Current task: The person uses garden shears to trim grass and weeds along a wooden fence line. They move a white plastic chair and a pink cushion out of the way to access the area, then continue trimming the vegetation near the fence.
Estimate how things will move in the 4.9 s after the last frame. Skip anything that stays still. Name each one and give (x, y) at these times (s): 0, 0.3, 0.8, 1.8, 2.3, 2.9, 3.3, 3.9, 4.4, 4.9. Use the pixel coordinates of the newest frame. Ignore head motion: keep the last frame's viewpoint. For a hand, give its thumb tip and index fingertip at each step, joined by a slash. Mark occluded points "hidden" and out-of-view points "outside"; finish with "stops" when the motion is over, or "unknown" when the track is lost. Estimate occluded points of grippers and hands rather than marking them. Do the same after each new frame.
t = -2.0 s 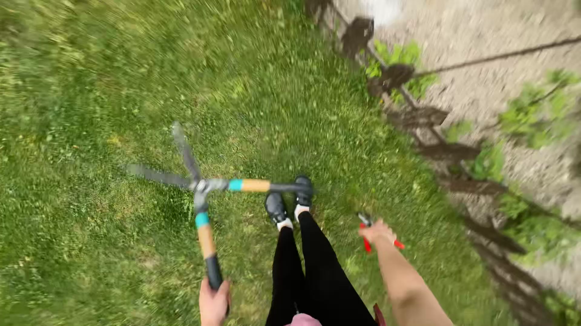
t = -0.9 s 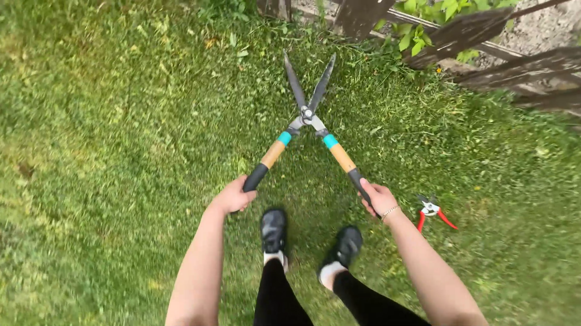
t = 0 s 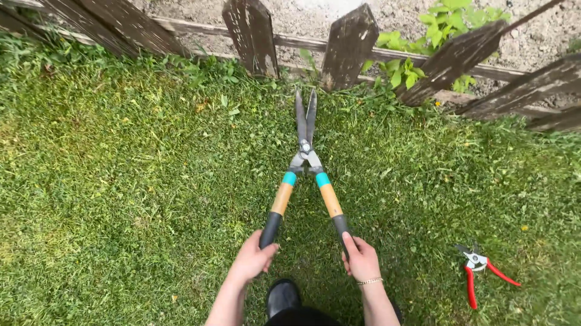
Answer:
hedge shears with wood, teal and black handles: (306, 152) (301, 149) (298, 143) (313, 137) (337, 148) (331, 157) (366, 162) (371, 151) (375, 136) (380, 173)
left hand: (278, 248)/(274, 238) (255, 241)/(254, 231) (254, 236)/(253, 226) (280, 228)/(273, 217) (271, 226)/(270, 214) (303, 254)/(299, 246) (292, 236)/(291, 223) (336, 240)/(332, 236) (334, 213)/(327, 206) (326, 252)/(323, 245)
right hand: (344, 235)/(340, 246) (343, 236)/(337, 244) (345, 228)/(340, 237) (316, 234)/(322, 237) (378, 258)/(376, 247) (338, 263)/(342, 258) (412, 280)/(403, 266) (373, 252)/(376, 246) (387, 233)/(385, 220) (371, 282)/(377, 279)

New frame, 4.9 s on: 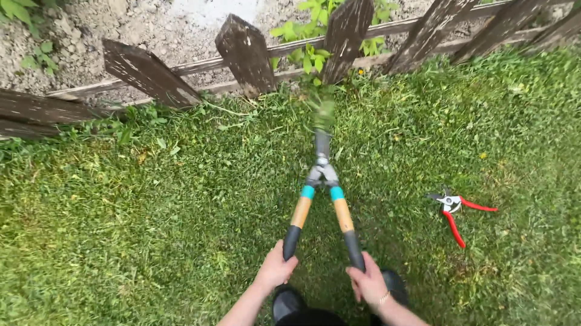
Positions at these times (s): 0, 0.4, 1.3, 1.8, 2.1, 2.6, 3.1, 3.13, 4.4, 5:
hedge shears with wood, teal and black handles: (322, 168) (335, 163) (311, 160) (341, 183) (381, 160) (373, 145) (383, 124) (386, 122) (462, 134) (477, 122)
left hand: (294, 260)/(290, 253) (269, 237)/(271, 229) (300, 258)/(292, 257) (280, 275)/(280, 270) (325, 236)/(321, 231) (353, 233)/(347, 223) (369, 204)/(359, 198) (371, 203)/(362, 198) (439, 208)/(425, 205) (437, 182)/(430, 183)
right hand: (347, 269)/(353, 264) (391, 261)/(389, 253) (337, 261)/(342, 252) (452, 264)/(445, 254) (464, 245)/(457, 239) (411, 235)/(413, 233) (407, 206)/(409, 208) (405, 208)/(407, 209) (522, 229)/(507, 221) (509, 206)/(501, 203)

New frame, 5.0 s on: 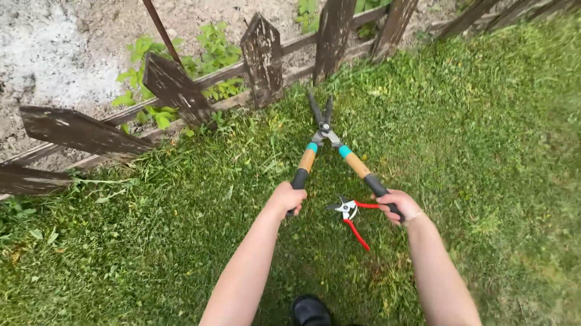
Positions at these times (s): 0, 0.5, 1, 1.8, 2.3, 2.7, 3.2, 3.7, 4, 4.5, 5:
hedge shears with wood, teal and black handles: (325, 131) (312, 135) (317, 143) (311, 157) (311, 140) (315, 144) (314, 156) (346, 150) (359, 125) (357, 141) (325, 215)
left hand: (303, 197)/(302, 198) (278, 199)/(275, 200) (298, 218)/(293, 217) (299, 245)/(297, 234) (279, 210)/(278, 209) (299, 221)/(296, 218) (293, 236)/(288, 235) (294, 216)/(293, 208) (313, 181)/(312, 179) (314, 197)/(309, 190) (240, 277)/(244, 267)
right hand: (378, 200)/(374, 198) (329, 207)/(333, 206) (355, 225)/(355, 222) (340, 250)/(343, 246) (362, 219)/(359, 211) (346, 225)/(347, 219) (329, 251)/(330, 245) (384, 254)/(381, 240) (398, 204)/(396, 199) (341, 223)/(347, 235) (396, 317)/(390, 291)

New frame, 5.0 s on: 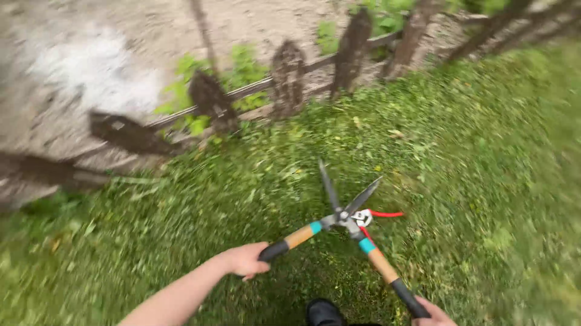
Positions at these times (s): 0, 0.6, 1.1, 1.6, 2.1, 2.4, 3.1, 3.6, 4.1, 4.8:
hedge shears with wood, teal and black handles: (344, 218) (215, 212) (154, 295) (133, 264) (63, 298) (38, 292) (37, 279) (36, 283) (18, 290) (3, 273)
left hand: (268, 269)/(270, 261) (203, 302)/(201, 292) outside outside outside outside outside outside outside outside
right hand: (413, 322)/(407, 297) (295, 260)/(294, 253) (256, 292)/(246, 286) (249, 238)/(246, 235) (190, 286)/(188, 276) (153, 311)/(156, 301) outside/(139, 320) outside outside outside/(57, 325)

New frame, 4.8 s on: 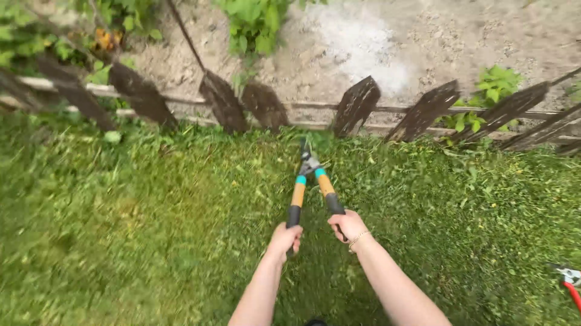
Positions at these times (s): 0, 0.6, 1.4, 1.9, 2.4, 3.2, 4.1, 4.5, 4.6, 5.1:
hedge shears with wood, teal and black handles: (308, 162) (307, 217) (264, 181) (281, 185) (370, 206) (324, 181) (200, 235) (228, 232) (228, 212) (224, 173)
left hand: (300, 231)/(299, 233) (242, 288)/(244, 279) (237, 257)/(232, 252) (269, 269)/(266, 260) (321, 262)/(322, 247) (287, 253)/(284, 242) unknown
right hand: (329, 221)/(332, 221) (360, 319)/(355, 304) (288, 264)/(291, 262) (307, 268)/(310, 263) (351, 286)/(353, 283) (328, 271)/(332, 268) (293, 275)/(284, 270) (347, 255)/(336, 249) (339, 247)/(332, 243) (269, 255)/(272, 250)

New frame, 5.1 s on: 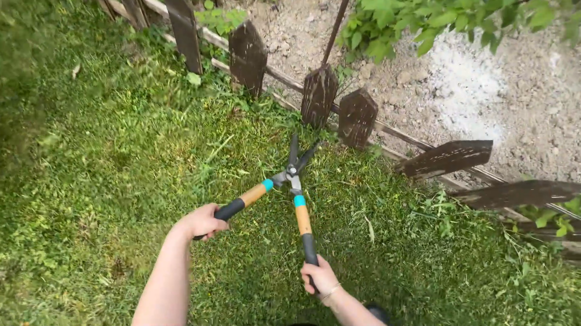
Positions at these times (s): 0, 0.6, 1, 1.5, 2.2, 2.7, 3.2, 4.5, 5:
hedge shears with wood, teal and black handles: (291, 174) (287, 182) (300, 193) (269, 198) (278, 208) (293, 158) (273, 152) (179, 181) (251, 168)
left hand: (225, 232)/(227, 222) (238, 260)/(237, 249) (274, 274)/(269, 268) (264, 292)/(259, 284) (238, 317)/(237, 302) (272, 234)/(266, 225) (274, 228)/(265, 226) (225, 285)/(217, 277) (220, 255)/(219, 246)
right hand: (302, 271)/(306, 267) (278, 283)/(280, 276) (314, 288)/(318, 282) (306, 291)/(303, 275) (383, 242)/(378, 233) (368, 216)/(364, 208) (327, 217)/(325, 209) (288, 229)/(278, 215) (335, 215)/(327, 205)

